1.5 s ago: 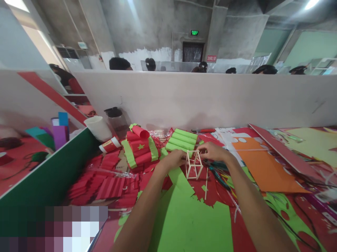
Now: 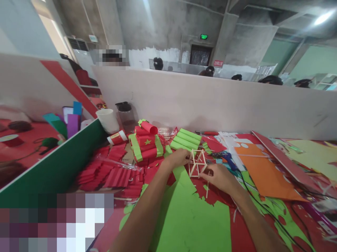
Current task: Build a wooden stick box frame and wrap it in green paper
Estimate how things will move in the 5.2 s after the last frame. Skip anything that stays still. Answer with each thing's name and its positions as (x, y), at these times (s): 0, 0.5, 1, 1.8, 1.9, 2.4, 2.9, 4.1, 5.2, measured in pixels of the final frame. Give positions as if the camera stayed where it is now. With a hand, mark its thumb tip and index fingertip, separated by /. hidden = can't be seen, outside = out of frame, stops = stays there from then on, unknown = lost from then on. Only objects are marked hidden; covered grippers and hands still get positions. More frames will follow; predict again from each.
left hand: (190, 163)/(190, 164) (190, 162)/(190, 164) (191, 163)/(190, 164) (190, 162)/(192, 160) (188, 158)/(190, 158) (197, 150)/(197, 147) (198, 150)/(198, 152) (198, 150)/(198, 152) (196, 149)/(196, 150)

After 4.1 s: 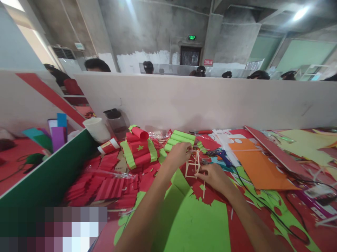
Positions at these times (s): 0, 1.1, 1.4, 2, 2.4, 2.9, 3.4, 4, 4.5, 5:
left hand: (191, 151)/(192, 153) (190, 150)/(189, 151) (189, 150)/(189, 150) (188, 150)/(188, 152) (187, 150)/(188, 152) (188, 150)/(188, 152) (188, 151)/(188, 152) (187, 150)/(188, 152) (184, 148)/(182, 151) (181, 151)/(183, 153)
right hand: (196, 174)/(198, 178) (199, 173)/(198, 173) (201, 174)/(200, 170) (200, 176)/(199, 175) (201, 175)/(200, 176) (209, 172)/(208, 175) (218, 189)/(222, 191) (206, 171)/(205, 170) (205, 172)/(204, 168) (202, 173)/(200, 167)

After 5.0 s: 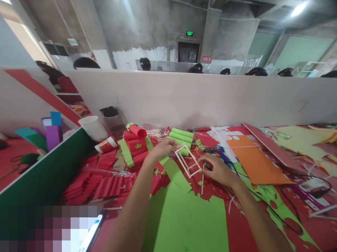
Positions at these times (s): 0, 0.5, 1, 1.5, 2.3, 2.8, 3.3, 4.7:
left hand: (180, 148)/(181, 150) (182, 155)/(181, 155) (183, 162)/(184, 161) (184, 163)/(184, 163) (186, 164)/(184, 165) (177, 153)/(181, 151) (183, 154)/(188, 154) (183, 157)/(184, 159)
right hand: (201, 170)/(199, 163) (208, 166)/(206, 160) (198, 179)/(191, 163) (198, 175)/(192, 156) (193, 170)/(190, 149) (208, 148)/(203, 140) (197, 154)/(193, 151) (196, 157)/(193, 156)

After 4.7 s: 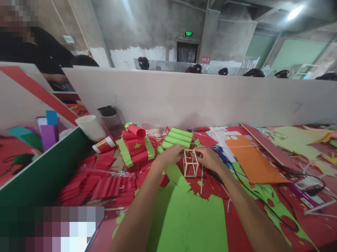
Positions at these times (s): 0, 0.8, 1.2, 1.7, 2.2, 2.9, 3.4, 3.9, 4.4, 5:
blue hot glue gun: (216, 150) (216, 150) (216, 150) (216, 149) (218, 148) (222, 145) (217, 147) (216, 147) (217, 148) (220, 153)
left hand: (183, 156)/(183, 159) (184, 161)/(187, 161) (180, 156)/(185, 156) (191, 146)/(192, 147) (192, 151)/(192, 153) stops
right hand: (195, 157)/(192, 156) (199, 156)/(194, 152) (215, 148)/(216, 150) (218, 155)/(225, 159) unknown

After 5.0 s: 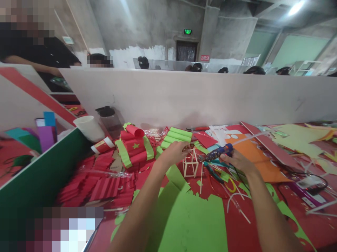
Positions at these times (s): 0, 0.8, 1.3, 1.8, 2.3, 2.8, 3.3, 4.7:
blue hot glue gun: (219, 153) (218, 153) (224, 150) (222, 142) (214, 149) stops
left hand: (191, 150)/(190, 152) (191, 150)/(190, 153) (191, 150)/(190, 153) (191, 150)/(189, 153) (190, 150)/(188, 153) (189, 150)/(186, 152) (181, 171)/(182, 171) (185, 179)/(188, 176)
right hand: (219, 155)/(222, 162) (217, 157)/(217, 159) (224, 155)/(223, 161) (223, 152)/(225, 152) (218, 156)/(222, 153) (199, 178)/(199, 173) (197, 176)/(198, 174) (200, 172)/(198, 172)

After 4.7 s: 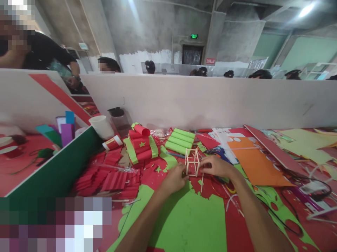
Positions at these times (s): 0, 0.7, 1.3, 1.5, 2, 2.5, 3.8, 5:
left hand: (187, 177)/(189, 175) (190, 163)/(189, 160) (189, 162)/(188, 161) (189, 162)/(189, 161) (190, 161)/(189, 161) (187, 161)/(189, 159) (191, 164)/(191, 164) (191, 164)/(191, 162)
right hand: (201, 171)/(199, 171) (197, 159)/(194, 157) stops

